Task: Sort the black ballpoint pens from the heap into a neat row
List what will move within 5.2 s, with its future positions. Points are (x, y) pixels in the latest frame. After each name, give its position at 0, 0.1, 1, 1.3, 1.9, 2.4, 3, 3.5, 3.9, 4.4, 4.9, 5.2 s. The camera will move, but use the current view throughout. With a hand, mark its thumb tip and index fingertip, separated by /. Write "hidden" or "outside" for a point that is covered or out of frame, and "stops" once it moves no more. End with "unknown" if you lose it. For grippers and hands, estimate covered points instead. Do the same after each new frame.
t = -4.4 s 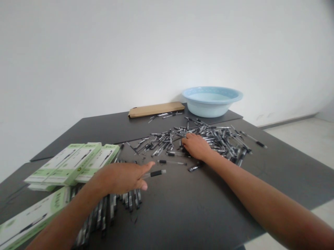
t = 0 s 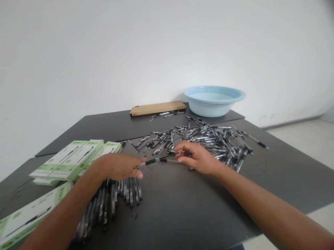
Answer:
clear pen with black grip: (144, 164) (144, 164) (144, 165) (144, 165) (145, 166) (145, 166) (146, 167) (146, 167) (147, 168) stops
thin black ink refill: (170, 156) (170, 156) (171, 156) (171, 156) (171, 158) (171, 159) (170, 160) (168, 161) (168, 163) stops
right hand: (177, 160)/(174, 152) (178, 160)/(176, 151) (180, 158)/(180, 155) (181, 156)/(182, 156) (181, 156)/(181, 158) (179, 160)/(178, 159) (180, 159)/(179, 159) (178, 162)/(178, 159) (180, 161)/(179, 161) (179, 164)/(178, 162) (177, 168)/(176, 163) (178, 164)/(178, 164)

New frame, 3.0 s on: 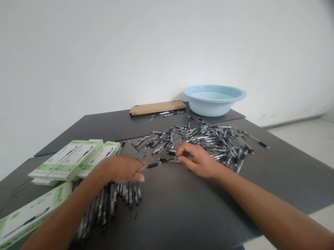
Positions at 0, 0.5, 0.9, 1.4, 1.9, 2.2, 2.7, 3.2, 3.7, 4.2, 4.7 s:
clear pen with black grip: (145, 167) (146, 167) (146, 168) (147, 169) (147, 169) (148, 169) (148, 170) (148, 171) (149, 171) (150, 173) (151, 173)
left hand: (142, 178)/(144, 167) (142, 179)/(145, 169) (142, 179)/(145, 169) (143, 180)/(146, 169) (143, 180)/(146, 169) (143, 180)/(146, 169) (143, 181)/(146, 171) (143, 183)/(147, 173) (144, 183)/(148, 173) stops
right hand: (180, 159)/(179, 159) (178, 162)/(178, 159) (180, 161)/(179, 161) (179, 164)/(178, 162) (176, 168)/(176, 163) (178, 164)/(178, 164) (177, 165)/(177, 165) (176, 167)/(177, 166) (176, 167)/(175, 167) (172, 169)/(172, 171) (172, 171)/(171, 172)

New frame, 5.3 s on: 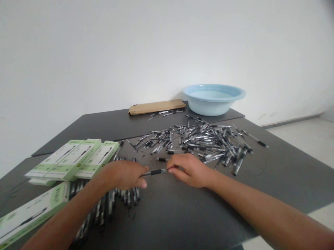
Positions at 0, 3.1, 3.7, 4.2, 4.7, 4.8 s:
clear pen with black grip: (149, 173) (144, 172) (145, 172) (143, 169) (139, 164) (138, 164)
clear pen cap: hidden hidden hidden (185, 117) (166, 139) (166, 142)
left hand: (144, 185)/(147, 176) (135, 184)/(141, 169) (136, 186)/(141, 173) (135, 181)/(140, 171) (133, 176)/(129, 180) (134, 176)/(128, 181)

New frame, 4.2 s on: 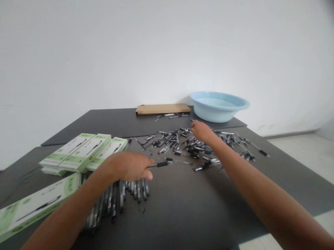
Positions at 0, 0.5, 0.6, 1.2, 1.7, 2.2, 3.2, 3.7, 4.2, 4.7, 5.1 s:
clear pen with black grip: (155, 165) (151, 160) (151, 160) (152, 160) (151, 161) (153, 161) (154, 164) (154, 164) stops
clear pen cap: (193, 121) (179, 139) (180, 141) (175, 155) (174, 156) (175, 156) (173, 159) (173, 161) stops
left hand: (148, 175)/(151, 167) (146, 171)/(142, 174) (147, 171)/(141, 176) (148, 171)/(143, 175) (149, 172)/(144, 175) (149, 172)/(146, 174) (149, 174)/(149, 171) stops
right hand: (193, 129)/(191, 129) (178, 148)/(182, 149) (177, 149)/(180, 150) (176, 154)/(176, 153) (176, 154)/(176, 154) (174, 155)/(176, 156) (173, 162)/(174, 160) (173, 164)/(173, 162) (173, 165)/(174, 163) (174, 168)/(172, 159) (175, 168)/(175, 165)

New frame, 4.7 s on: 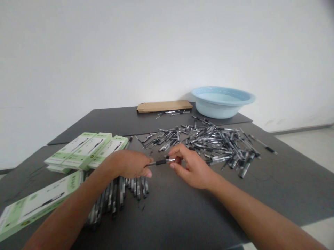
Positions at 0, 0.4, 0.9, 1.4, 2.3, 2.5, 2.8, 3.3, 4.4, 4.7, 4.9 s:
clear pen with black grip: (153, 164) (154, 164) (154, 164) (154, 165) (155, 165) (155, 165) (155, 166) (155, 166) (157, 166) (160, 161) (166, 160)
right hand: (172, 166)/(170, 157) (173, 167)/(173, 164) (171, 168)/(171, 160) (172, 165)/(172, 165) (171, 166)/(173, 166) (170, 169)/(170, 163) (170, 168)/(171, 167) (170, 165)/(171, 169) (168, 165)/(165, 163) (169, 153)/(169, 155) (174, 145)/(176, 151)

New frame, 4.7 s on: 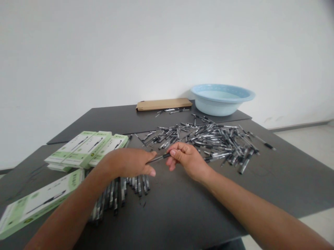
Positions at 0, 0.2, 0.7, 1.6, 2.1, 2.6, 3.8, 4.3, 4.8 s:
clear pen with black grip: (161, 158) (167, 157) (157, 171) hidden hidden hidden hidden hidden hidden
clear pen barrel with black grip: hidden hidden hidden (178, 156) (178, 156) (178, 156) (184, 141) (177, 147) (169, 155)
right hand: (170, 150)/(169, 152) (174, 142)/(176, 148) (152, 152)/(158, 157) (180, 148)/(181, 149) (179, 152)/(180, 151) (179, 154)/(180, 152) (184, 142)/(184, 140) (174, 149)/(177, 146) (164, 159)/(169, 156)

